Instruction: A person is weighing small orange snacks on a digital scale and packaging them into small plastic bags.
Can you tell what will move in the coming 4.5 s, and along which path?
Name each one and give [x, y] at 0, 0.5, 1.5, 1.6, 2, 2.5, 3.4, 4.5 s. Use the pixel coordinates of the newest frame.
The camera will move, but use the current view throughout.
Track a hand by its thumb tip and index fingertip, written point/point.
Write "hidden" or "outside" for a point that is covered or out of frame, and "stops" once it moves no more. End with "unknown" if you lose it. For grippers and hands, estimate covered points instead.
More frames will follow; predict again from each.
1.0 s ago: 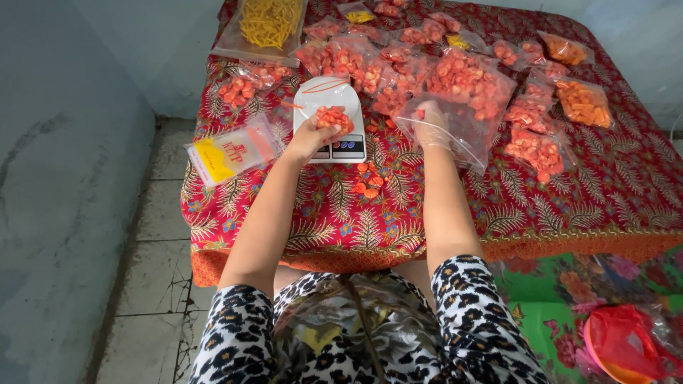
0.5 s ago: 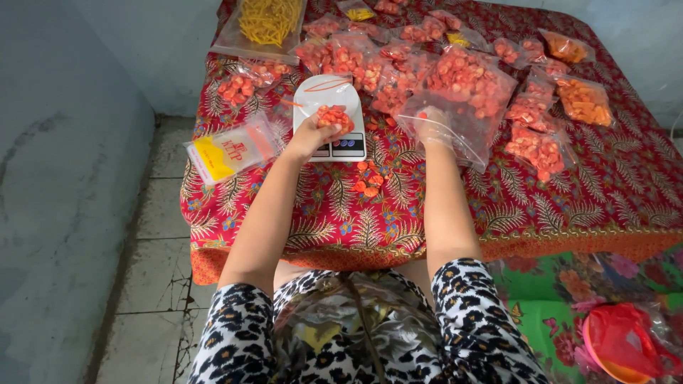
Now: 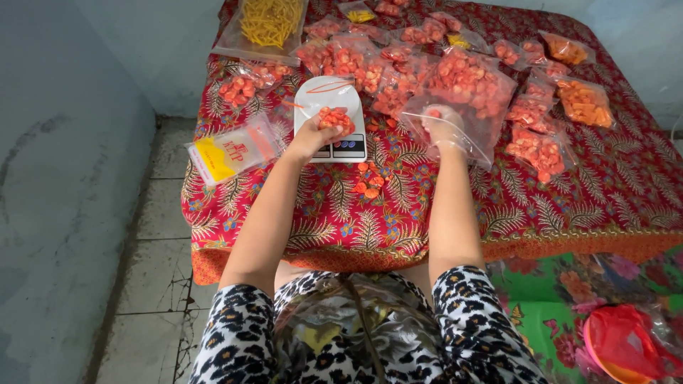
small clear zip bag of orange snacks: [333, 114] [335, 115] [358, 154] stops
handful of orange snack pieces: [433, 112] [440, 127] [407, 121] [405, 123] [402, 127] [406, 127] [404, 129] [394, 120]
left hand: [346, 128]/[342, 114] [346, 128]/[343, 116] [356, 170]/[358, 160] [356, 171]/[358, 160] [356, 172]/[360, 160] [356, 172]/[361, 158] [355, 161]/[362, 143] [357, 165]/[363, 148]
right hand: [420, 121]/[419, 118] [428, 132]/[435, 126] [391, 125]/[396, 114] [388, 127]/[393, 116] [386, 129]/[386, 121] [414, 111]/[398, 111] [405, 117]/[402, 107] [398, 122]/[402, 115]

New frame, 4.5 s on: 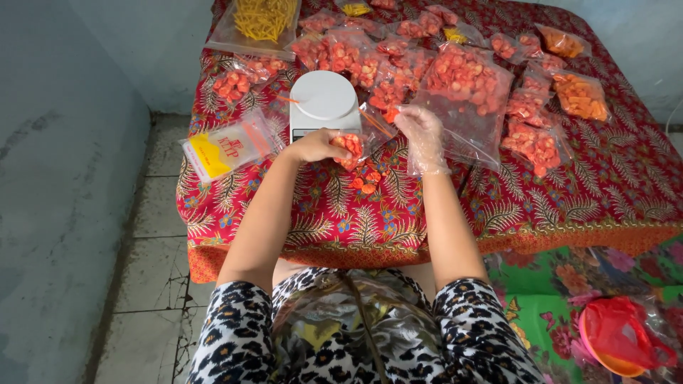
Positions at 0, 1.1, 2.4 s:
small clear zip bag of orange snacks: [352, 144] [335, 114] [345, 123]
left hand: [353, 160]/[359, 143] [340, 120]/[337, 106] [357, 135]/[352, 126]
right hand: [394, 116]/[399, 109] [366, 130]/[368, 116] [365, 129]/[369, 123]

